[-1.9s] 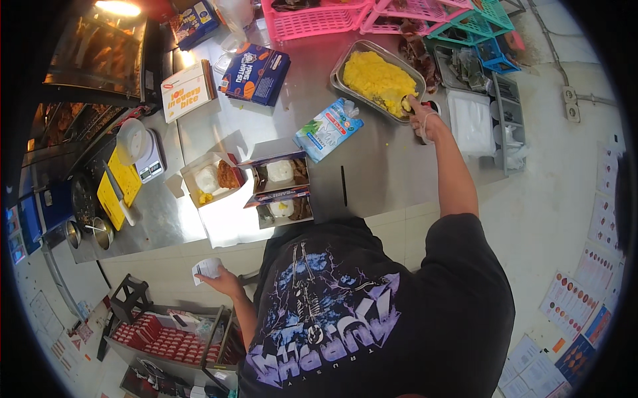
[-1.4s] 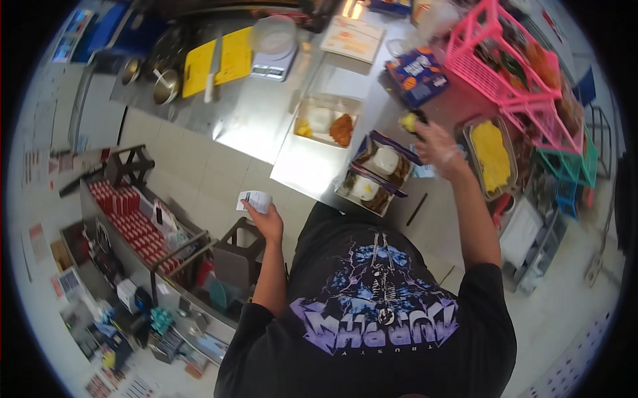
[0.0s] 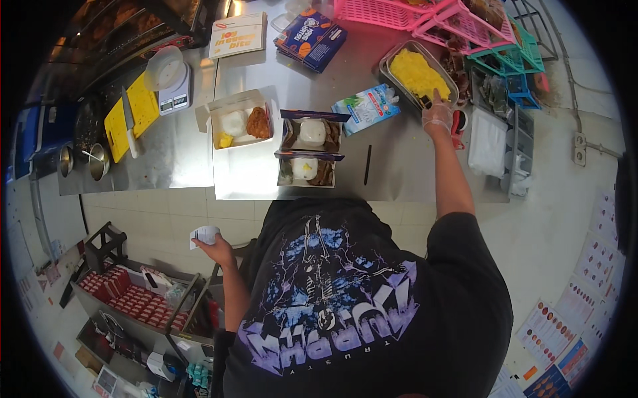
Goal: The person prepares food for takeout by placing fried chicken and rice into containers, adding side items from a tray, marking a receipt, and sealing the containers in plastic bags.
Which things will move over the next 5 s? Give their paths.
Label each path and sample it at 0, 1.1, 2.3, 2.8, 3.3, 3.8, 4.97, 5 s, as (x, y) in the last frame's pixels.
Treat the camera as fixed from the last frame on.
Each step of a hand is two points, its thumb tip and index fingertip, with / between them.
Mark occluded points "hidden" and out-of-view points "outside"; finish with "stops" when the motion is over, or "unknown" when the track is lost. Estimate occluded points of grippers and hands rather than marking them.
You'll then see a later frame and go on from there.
white paper receipt: (204, 236) (208, 255) (224, 173) stops
open takeout box of fried chicken and rice: (239, 121) (239, 121) (239, 139) stops
left hand: (215, 233)/(192, 238) (220, 252)/(200, 257) (237, 173)/(204, 157) (233, 208)/(215, 194) (269, 235)/(251, 235) (305, 233)/(284, 233) (280, 234)/(261, 231) (280, 234)/(261, 231)
right hand: (428, 107)/(434, 92) (260, 158)/(261, 153) (247, 164)/(245, 157) (420, 172)/(387, 145) (486, 131)/(474, 128) (478, 111)/(478, 106) (479, 104)/(478, 102) (480, 103)/(480, 102)

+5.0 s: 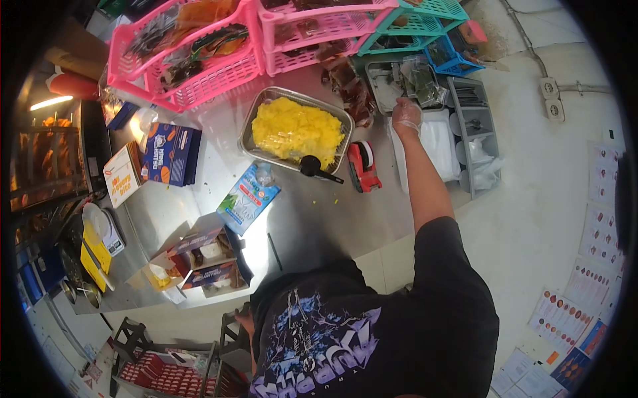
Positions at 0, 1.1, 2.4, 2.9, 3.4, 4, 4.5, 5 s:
left hand: (248, 308)/(233, 309) (243, 302)/(226, 300) (279, 321)/(265, 329) (284, 321)/(273, 332) (289, 322)/(282, 333) (288, 322)/(279, 333) (285, 318)/(276, 328) (282, 313)/(274, 324)
right hand: (397, 104)/(398, 100) (412, 96)/(408, 94) (304, 58)/(307, 53) (307, 48)/(308, 44) (319, 35)/(319, 32) (333, 28)/(333, 27) (340, 36)/(344, 32) (323, 43)/(325, 35)

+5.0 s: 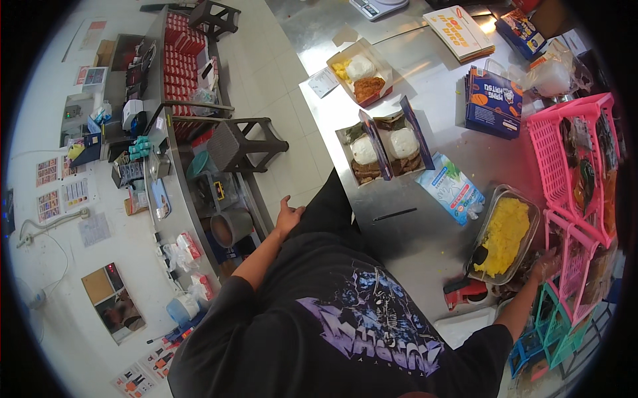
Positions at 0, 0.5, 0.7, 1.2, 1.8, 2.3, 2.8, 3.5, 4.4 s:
small green sachet: hidden (468, 194) (389, 135) (371, 68) stops
left hand: (304, 207)/(286, 196) (322, 186)/(309, 174) (315, 180)/(305, 171) (288, 178)/(281, 174) (300, 145)/(294, 137) (283, 168)/(288, 159) (261, 174)/(274, 167) (255, 85)/(259, 88) (265, 67)/(265, 72)
right hand: (554, 248)/(558, 248) (483, 198)/(488, 186) (402, 131)/(412, 122) (380, 131)/(389, 132) (354, 156)/(353, 151) (319, 141)/(329, 137) (281, 171)/(295, 167) (257, 96)/(256, 88) (260, 75)/(266, 67)

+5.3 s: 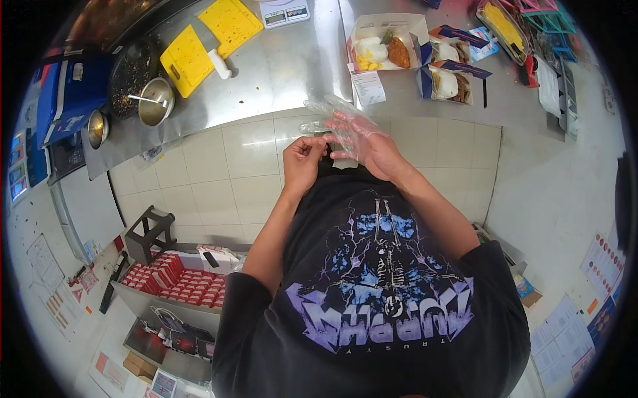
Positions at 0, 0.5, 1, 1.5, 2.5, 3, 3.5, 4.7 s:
white-handled kitchen knife: (211, 49) (211, 49) (211, 49) (211, 49) (211, 49) (211, 49) (233, 20) (214, 54)
left hand: (322, 141)/(324, 143) (307, 130)/(312, 137) (311, 135)/(314, 141) (295, 130)/(301, 135) (272, 108)/(282, 112) (187, 91)/(190, 92) (198, 79)/(201, 83) unknown
right hand: (356, 119)/(335, 114) (359, 108)/(332, 105) (334, 119)/(319, 111) (349, 107)/(326, 104) (319, 82)/(290, 84) (237, 74)/(243, 52) (263, 70)/(266, 52) (323, 128)/(328, 102)

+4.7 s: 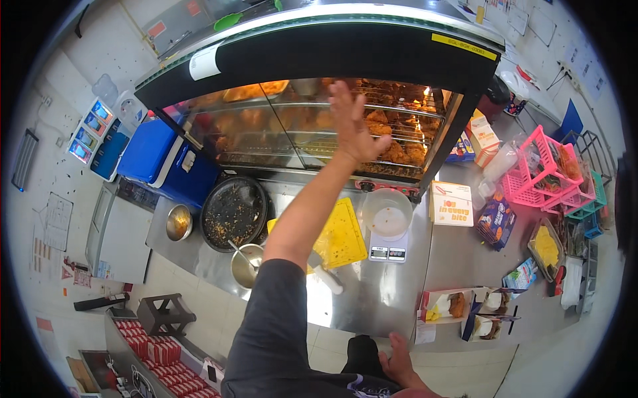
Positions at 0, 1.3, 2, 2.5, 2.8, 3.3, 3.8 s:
white receipt with black stripes: (204, 63) (345, 200) (477, 336) (473, 330) (470, 327) (466, 321) (475, 332)
left hand: (392, 137)/(359, 91) (322, 205)/(322, 192) (461, 334)/(458, 326) (464, 324)/(459, 319) (461, 325)/(457, 321) (445, 324)/(442, 321) (458, 363)/(454, 361)
right hand: (381, 355)/(393, 337) (463, 362)/(472, 356) (491, 325)/(494, 318) (491, 349)/(498, 342) (494, 324)/(502, 315) (494, 344)/(496, 342) outside

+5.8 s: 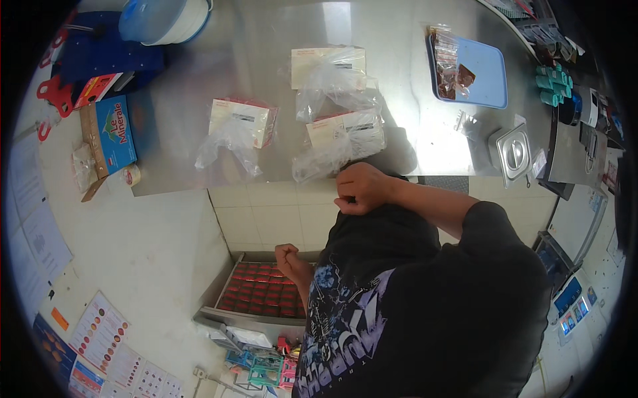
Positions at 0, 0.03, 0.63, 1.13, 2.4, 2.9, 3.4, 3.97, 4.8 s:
white receipt with black stripes: (362, 331) (362, 331) (362, 331) (362, 331) (362, 331) (362, 331) (353, 333) (348, 333) (347, 335)
takeout box in clear plastic bag: (344, 139) (344, 139) (320, 147) hidden hidden hidden hidden hidden hidden
black pen: (330, 336) (330, 336) (330, 336) (330, 336) (330, 336) (330, 336) (326, 336) (339, 343) (342, 342)
left hand: (289, 252)/(294, 250) (287, 252)/(292, 250) (286, 245)/(289, 245) (276, 233)/(278, 229) (340, 257)/(343, 252) (367, 321)/(364, 325) (352, 327)/(354, 331) stops
right hand: (343, 200)/(350, 196) (344, 200)/(351, 195) (358, 137)/(348, 132) unknown

